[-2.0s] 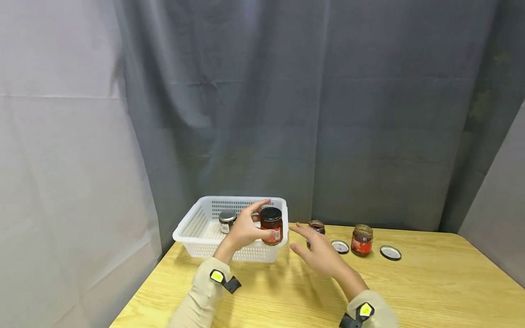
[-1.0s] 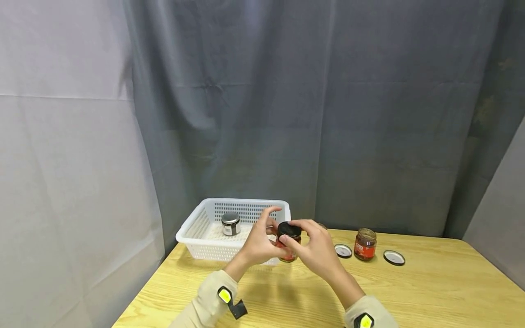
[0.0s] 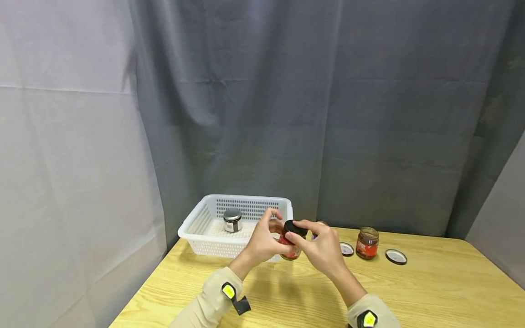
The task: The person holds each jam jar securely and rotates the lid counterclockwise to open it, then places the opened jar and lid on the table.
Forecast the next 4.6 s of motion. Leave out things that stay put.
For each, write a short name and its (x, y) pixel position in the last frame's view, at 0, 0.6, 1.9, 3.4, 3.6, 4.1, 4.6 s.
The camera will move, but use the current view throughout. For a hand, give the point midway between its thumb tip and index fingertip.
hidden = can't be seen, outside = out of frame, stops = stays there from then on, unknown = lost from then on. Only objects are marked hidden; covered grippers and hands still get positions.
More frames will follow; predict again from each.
left hand: (296, 232) (296, 235) (309, 240) stops

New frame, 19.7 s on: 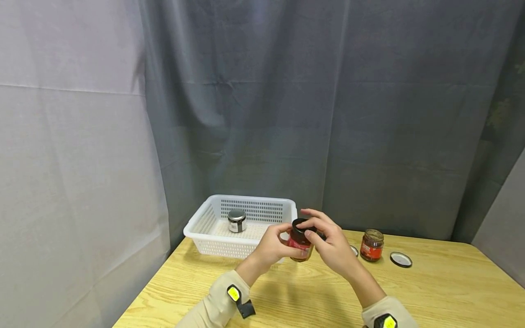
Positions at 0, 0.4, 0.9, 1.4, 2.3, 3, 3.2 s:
right hand: (308, 228) (303, 230) (305, 227) (305, 227) (310, 221) stops

